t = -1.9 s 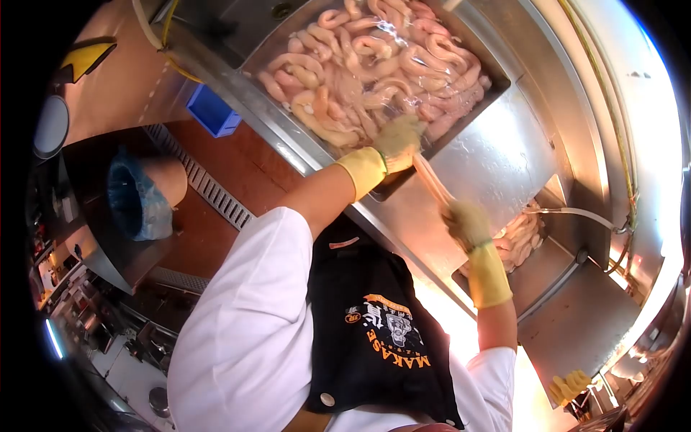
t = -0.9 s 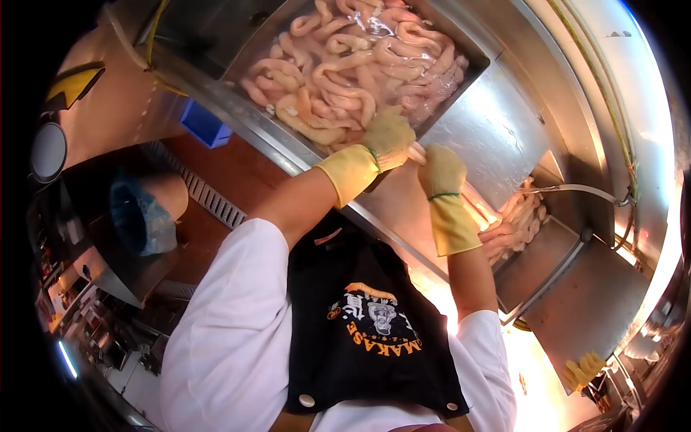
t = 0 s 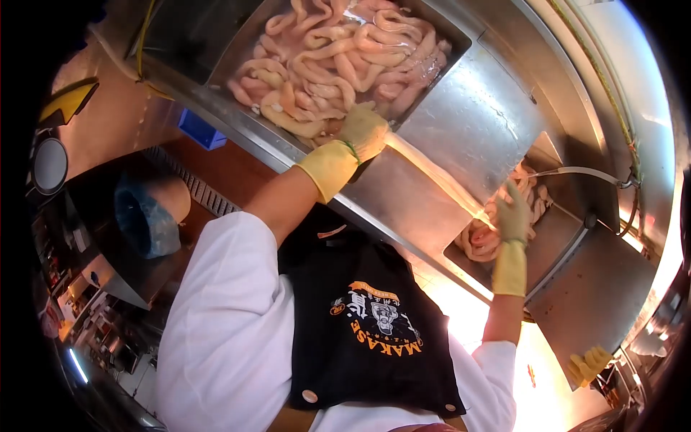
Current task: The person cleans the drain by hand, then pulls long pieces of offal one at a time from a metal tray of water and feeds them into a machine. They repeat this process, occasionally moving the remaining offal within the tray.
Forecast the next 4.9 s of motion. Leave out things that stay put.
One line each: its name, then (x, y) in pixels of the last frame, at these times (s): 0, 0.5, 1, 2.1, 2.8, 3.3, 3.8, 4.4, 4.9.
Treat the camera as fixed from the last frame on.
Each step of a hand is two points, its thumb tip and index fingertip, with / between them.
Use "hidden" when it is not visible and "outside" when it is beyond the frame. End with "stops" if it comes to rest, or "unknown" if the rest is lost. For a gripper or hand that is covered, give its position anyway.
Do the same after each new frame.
long pale pink intestine: (437, 176) (430, 166) (431, 174) (441, 164) (433, 164) (395, 145) (435, 162) hidden hidden
left hand: (385, 137)/(378, 132) (367, 128)/(362, 128) (383, 126)/(376, 126) (386, 114)/(380, 114) (345, 115)/(350, 106) (384, 132)/(383, 121) (331, 103)/(329, 101) (258, 102)/(255, 101) (236, 95)/(232, 104)
right hand: (499, 201)/(505, 187) (472, 201)/(473, 196) (504, 206)/(512, 198) (503, 215)/(514, 206) (513, 227)/(516, 224) (396, 153)/(399, 126) (534, 250)/(528, 251) (391, 81)/(394, 69) (317, 54)/(326, 52)

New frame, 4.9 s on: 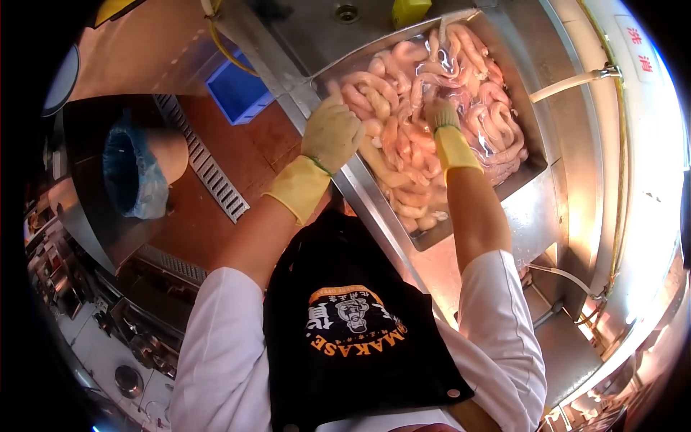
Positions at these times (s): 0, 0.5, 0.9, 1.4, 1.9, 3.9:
long pale pink intestine: (432, 95) (449, 188) (470, 215) (470, 223) (460, 234) (476, 248)
left hand: (360, 124)/(350, 131) (448, 182)/(453, 176) (465, 205)/(465, 201) (463, 221)/(462, 213) (453, 236)/(451, 235) (457, 184)/(456, 178)
right hand: (423, 104)/(429, 104) (449, 196)/(449, 184) (480, 220)/(475, 221) (469, 230)/(468, 214) (479, 247)/(484, 229) (507, 319)/(507, 318)

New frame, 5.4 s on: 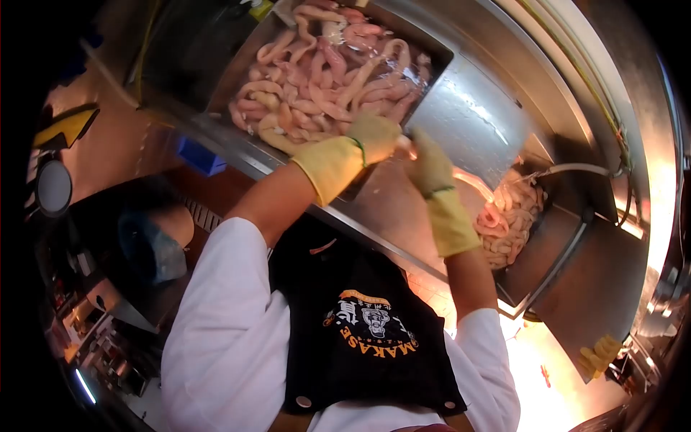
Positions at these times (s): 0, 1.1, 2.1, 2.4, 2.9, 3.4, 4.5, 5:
long pale pink intestine: (406, 145) (405, 153) (407, 176) (382, 154) (429, 176) (392, 158) hidden hidden
long pale pink intestine: hidden hidden hidden hidden hidden hidden (309, 132) (400, 163)
left hand: (400, 139)/(390, 133) (357, 126)/(351, 122) (357, 125)/(350, 125) (359, 141)/(356, 127) (341, 128)/(336, 124) (379, 154)/(375, 145) (267, 128)/(267, 126) (337, 141)/(335, 132)
right hand: (415, 152)/(418, 137) (454, 174)/(462, 157) (459, 176)/(463, 162) (398, 161)/(396, 155) (542, 253)/(541, 252) (393, 163)/(399, 155) (312, 143)/(316, 140) (481, 180)/(476, 187)

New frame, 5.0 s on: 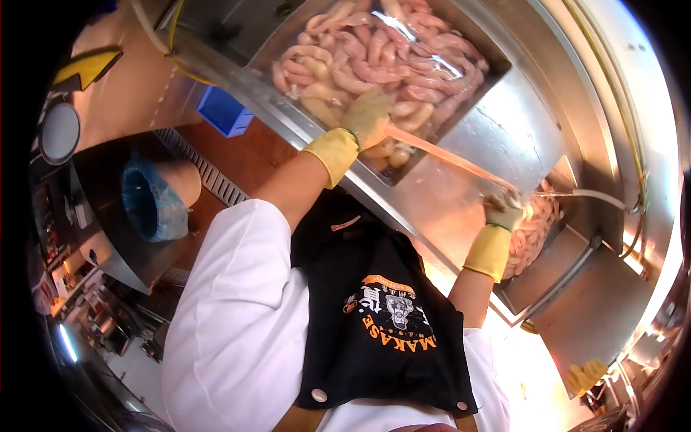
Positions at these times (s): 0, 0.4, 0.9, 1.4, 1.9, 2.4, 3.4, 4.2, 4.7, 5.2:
long pale pink intestine: (448, 158) (439, 166) (435, 146) (468, 182) (480, 212) (467, 182) (456, 181) (485, 211) (474, 179) (533, 286)
left hand: (389, 123)/(388, 114) (419, 142)/(417, 129) (412, 130)/(410, 124) (410, 134)/(405, 124) (439, 163)/(430, 143) (389, 134)/(381, 128) (429, 146)/(425, 137) (420, 158)/(411, 152) (430, 138)/(424, 136) (356, 105)/(351, 99)
right hand: (518, 190)/(512, 195) (521, 208)/(525, 200) (462, 160)/(462, 151) (534, 251)/(534, 246) (435, 166)/(436, 153) (534, 259)/(534, 254) (487, 214)/(485, 210) (433, 169)/(433, 160) (526, 229)/(528, 224) (557, 268)/(558, 268)

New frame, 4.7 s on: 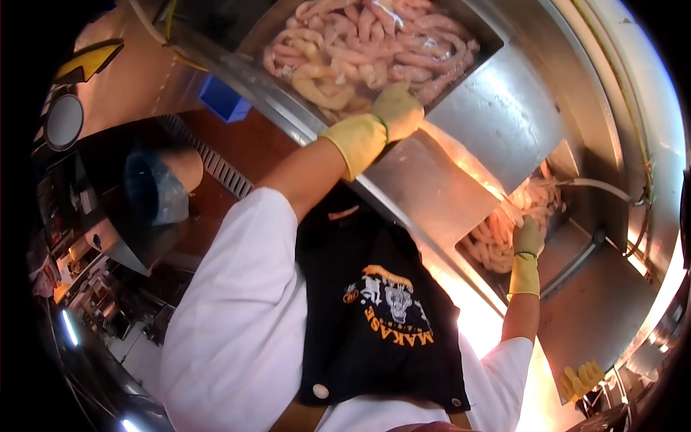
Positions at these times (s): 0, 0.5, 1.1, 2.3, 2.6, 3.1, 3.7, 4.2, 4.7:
long pale pink intestine: (464, 160) (531, 280) hidden hidden hidden hidden hidden hidden hidden
long pale pink intestine: hidden hidden (353, 83) (456, 156) (420, 135) (456, 160) (436, 142) (449, 153) (458, 190)
left hand: (414, 115)/(408, 113) (339, 84)/(335, 78) (347, 88)/(356, 83) (404, 110)/(397, 104) (408, 128)/(395, 110) (363, 96)/(359, 95) (376, 108)/(366, 105) (344, 82)/(339, 79) (395, 118)/(392, 115)
right hand: (522, 217)/(525, 212) (556, 262)/(557, 263) (354, 88)/(354, 69) (506, 194)/(520, 178) (433, 142)/(434, 134) (538, 237)/(543, 239) (491, 186)/(494, 180) (543, 256)/(543, 255) (394, 128)/(399, 111)

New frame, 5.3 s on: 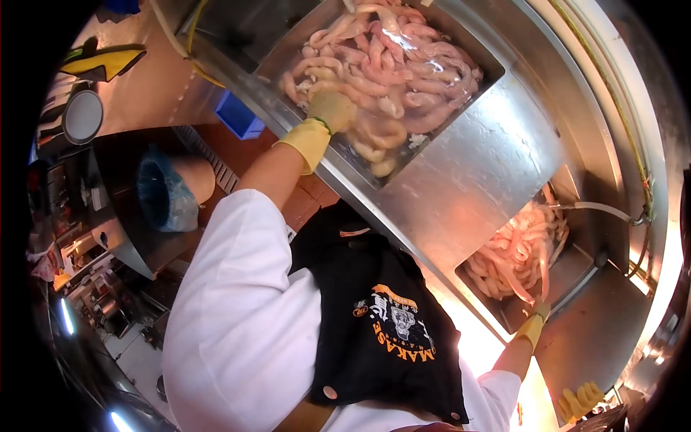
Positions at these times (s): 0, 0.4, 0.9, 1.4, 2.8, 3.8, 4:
long pale pink intestine: hidden hidden (390, 22) (358, 97) (444, 154) (425, 160) (476, 192)
left hand: (348, 111)/(346, 107) (297, 91)/(296, 91) (281, 76)/(278, 79) (280, 82)/(282, 80) (414, 136)/(411, 130) (414, 157)/(405, 154) (391, 145)/(388, 141)
right hand: (536, 289)/(537, 289) (496, 168)/(499, 159) (389, 31)/(394, 29) (372, 115)/(374, 111) (469, 171)/(469, 166) (422, 161)/(424, 158) (482, 193)/(487, 189)

